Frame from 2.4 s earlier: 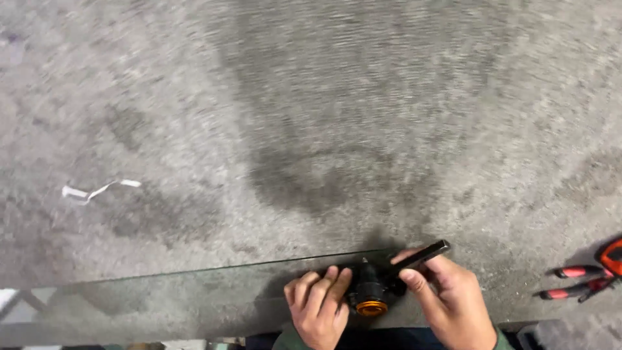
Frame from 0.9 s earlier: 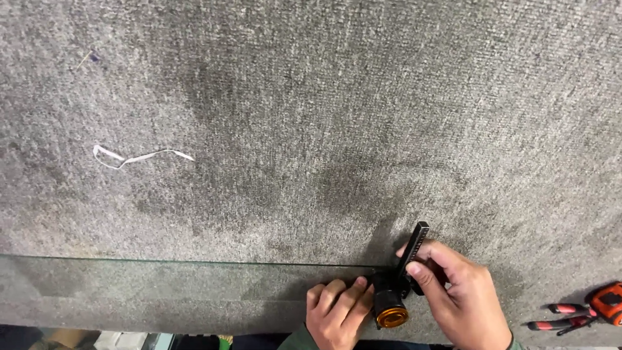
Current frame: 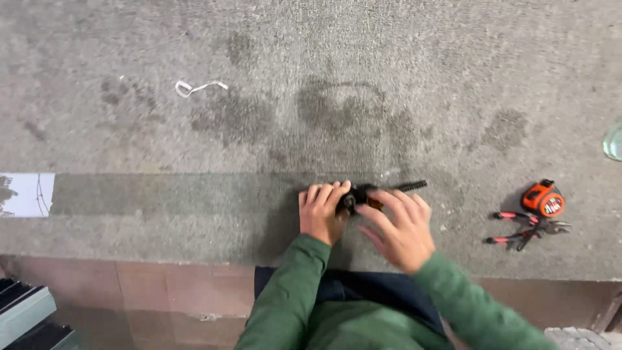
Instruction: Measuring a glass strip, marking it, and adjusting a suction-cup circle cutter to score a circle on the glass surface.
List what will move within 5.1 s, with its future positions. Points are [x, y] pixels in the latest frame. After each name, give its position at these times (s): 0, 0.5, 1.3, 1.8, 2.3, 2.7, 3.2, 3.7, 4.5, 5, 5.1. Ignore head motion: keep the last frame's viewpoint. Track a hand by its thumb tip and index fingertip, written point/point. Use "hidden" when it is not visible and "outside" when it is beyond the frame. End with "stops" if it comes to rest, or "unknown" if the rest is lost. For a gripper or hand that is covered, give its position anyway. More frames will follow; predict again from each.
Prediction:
black suction-cup circle cutter: [367, 198] [359, 201] [359, 199] [359, 199] [359, 198] [369, 195] [360, 186] [365, 188] [338, 209] [340, 214] [341, 215]
left hand: [342, 210]/[346, 186] [350, 209]/[348, 187] [350, 206]/[346, 184] [349, 206]/[347, 184] [350, 208]/[346, 184] [347, 214]/[342, 182] [340, 213]/[331, 180] [319, 210]/[330, 180] [315, 238]/[318, 175] [321, 236]/[321, 175] [318, 234]/[318, 171]
right hand: [364, 221]/[364, 209] [352, 205]/[352, 196] [355, 204]/[355, 194] [354, 202]/[356, 194] [350, 192]/[353, 188] [400, 173]/[399, 171] [378, 174]/[381, 165] [386, 182]/[387, 178] [322, 223]/[331, 234] [345, 242]/[355, 229] [361, 249]/[372, 219]

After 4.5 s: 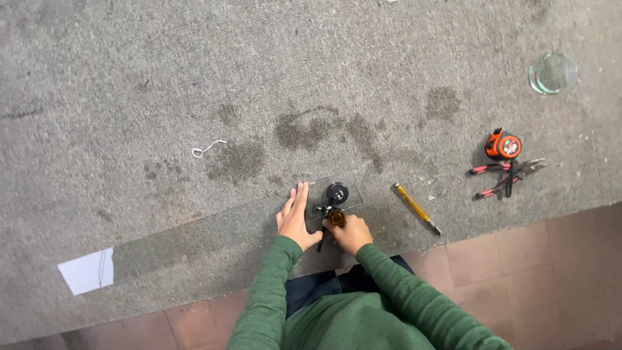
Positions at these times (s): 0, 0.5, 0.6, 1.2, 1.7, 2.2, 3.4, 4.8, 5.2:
black suction-cup circle cutter: [334, 209] [333, 210] [334, 210] [331, 186] [347, 178] [365, 188] [358, 208] [415, 139] [415, 139]
yellow pen-style glass cutter: [416, 208] [416, 208] [416, 208] [416, 208] [416, 208] [416, 208] hidden [401, 206] [362, 212]
left hand: [319, 234]/[305, 184] [324, 232]/[307, 183] [321, 231]/[304, 180] [312, 167]/[311, 104] [347, 159]/[366, 97] [369, 178]/[414, 129] [344, 213]/[336, 200] [222, 268]/[185, 255] [227, 267]/[188, 253]
right hand: [323, 223]/[336, 233] [345, 231]/[351, 220] [359, 233]/[361, 207] [363, 237]/[360, 207] [364, 237]/[360, 206] [365, 240]/[361, 209] [372, 202]/[371, 196] [400, 223]/[409, 225] [367, 233]/[367, 232]

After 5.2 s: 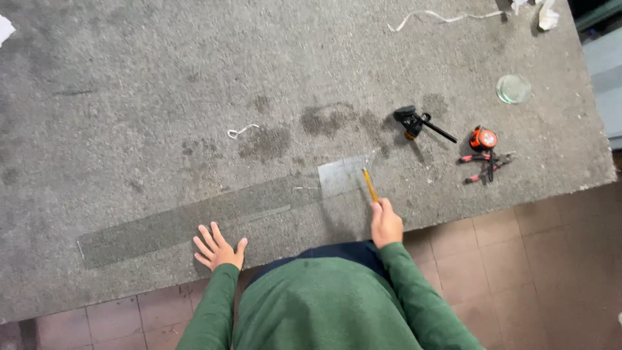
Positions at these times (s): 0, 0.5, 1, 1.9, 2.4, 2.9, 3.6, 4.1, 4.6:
yellow pen-style glass cutter: [371, 189] [373, 183] [378, 186] [375, 203] [367, 204] [358, 203] [359, 218] [377, 224] [370, 211]
left hand: [245, 241]/[212, 223] [247, 240]/[213, 222] [246, 240]/[213, 222] [247, 240]/[213, 222] [248, 239]/[214, 222] [248, 240]/[214, 222] [278, 222]/[261, 189] [297, 212]/[300, 175] [291, 223]/[298, 181]
right hand: [376, 205]/[375, 208] [372, 199]/[369, 200] [372, 203]/[368, 203] [361, 193]/[359, 195] [354, 199]/[357, 196] [346, 198]/[349, 195] [348, 212]/[354, 211] [372, 223]/[363, 214] [361, 193]/[355, 207]

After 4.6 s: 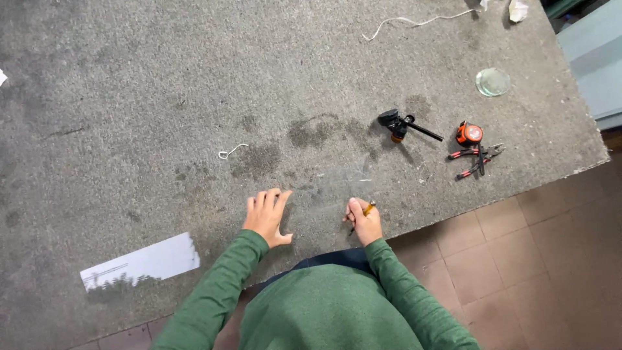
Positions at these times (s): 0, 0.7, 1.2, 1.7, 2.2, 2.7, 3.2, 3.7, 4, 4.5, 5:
long glass strip: [228, 240] [207, 240] stops
yellow pen-style glass cutter: [363, 216] [419, 227] [365, 223] [384, 197] stops
red-handled pliers: [477, 157] [477, 157] [477, 157] [477, 157] [491, 150] [447, 263] outside outside outside outside outside
small round-scored glass piece: hidden [405, 189] [335, 203] [319, 196] [344, 179] [326, 224] [272, 332] [252, 337] [234, 339] outside outside
left hand: [286, 237]/[288, 194] [293, 225]/[289, 185] [343, 207]/[340, 199] [320, 199]/[317, 195] [355, 193]/[345, 188] [332, 226]/[324, 230] [263, 321]/[259, 328] [248, 330]/[253, 336] [224, 337]/[228, 340] outside outside
right hand: [351, 200]/[347, 214] [398, 207]/[385, 232] [352, 225]/[359, 239] [427, 169]/[442, 170] [478, 162]/[511, 157] [430, 245]/[434, 253] outside/[318, 345] outside outside outside outside

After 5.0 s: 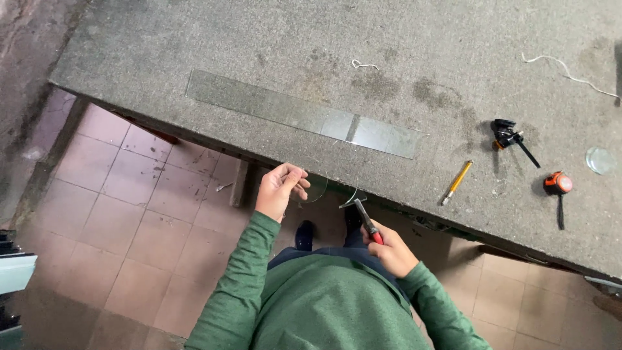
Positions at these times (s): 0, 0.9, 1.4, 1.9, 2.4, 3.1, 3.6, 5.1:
red-handled pliers: [369, 224] [369, 227] [367, 230] [361, 239] [361, 242] [360, 241] [357, 246] [358, 250]
small round-scored glass piece: [309, 186] [306, 196] [312, 204] [313, 216] [314, 218] [309, 223] [308, 225] [307, 230]
left hand: [300, 169]/[305, 175] [312, 183]/[310, 188] [323, 201]/[323, 189] [327, 216]/[330, 208] [326, 219]/[331, 211] [323, 225]/[328, 218] [321, 227]/[328, 221] [321, 236]/[329, 232]
right hand: [368, 249]/[364, 240] [369, 260]/[363, 245] [376, 254]/[360, 234] [372, 259]/[365, 248] [373, 263]/[375, 258] [371, 261]/[359, 237] [372, 265]/[372, 261] [372, 267]/[370, 263]

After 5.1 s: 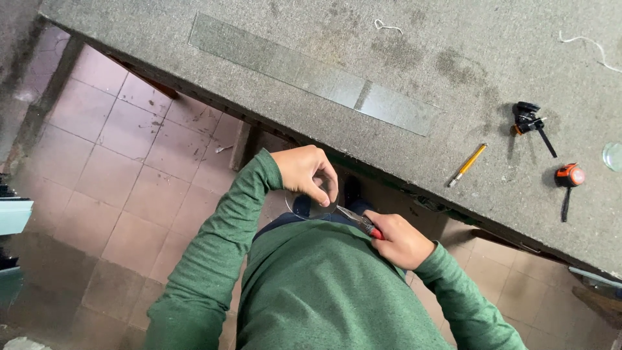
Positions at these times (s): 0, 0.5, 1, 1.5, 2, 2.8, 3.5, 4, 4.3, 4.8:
red-handled pliers: [363, 223] [366, 216] [362, 218] [362, 219] [363, 224] [365, 220] [370, 211] [371, 207] [370, 206] [368, 203]
small round-scored glass piece: [312, 197] [312, 194] [311, 196] [310, 197] [311, 202] [304, 205] [318, 174] [330, 169] stops
left hand: [326, 205]/[334, 202] [328, 199]/[334, 197] [325, 201]/[332, 197] [324, 204]/[331, 200] [326, 210]/[333, 205] [318, 209]/[324, 207] [329, 174]/[328, 170] [335, 149]/[322, 146] stops
right hand: [374, 241]/[372, 237] [377, 239]/[371, 227] [370, 238]/[359, 213] [372, 241]/[368, 233] [372, 244]/[372, 239] [379, 241]/[368, 216] [382, 236]/[364, 212] [380, 233]/[361, 209] [379, 230]/[362, 205] [375, 228]/[362, 202]

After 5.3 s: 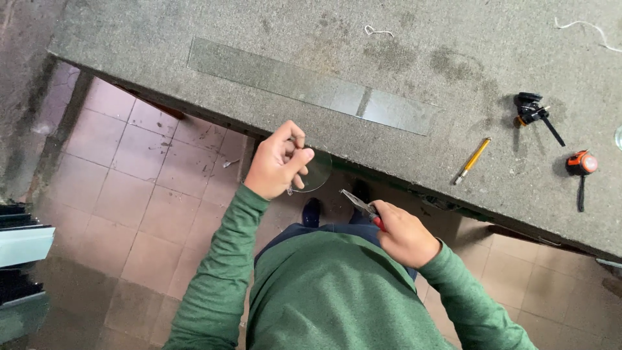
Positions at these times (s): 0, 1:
small round-scored glass piece: [307, 170] [285, 169]

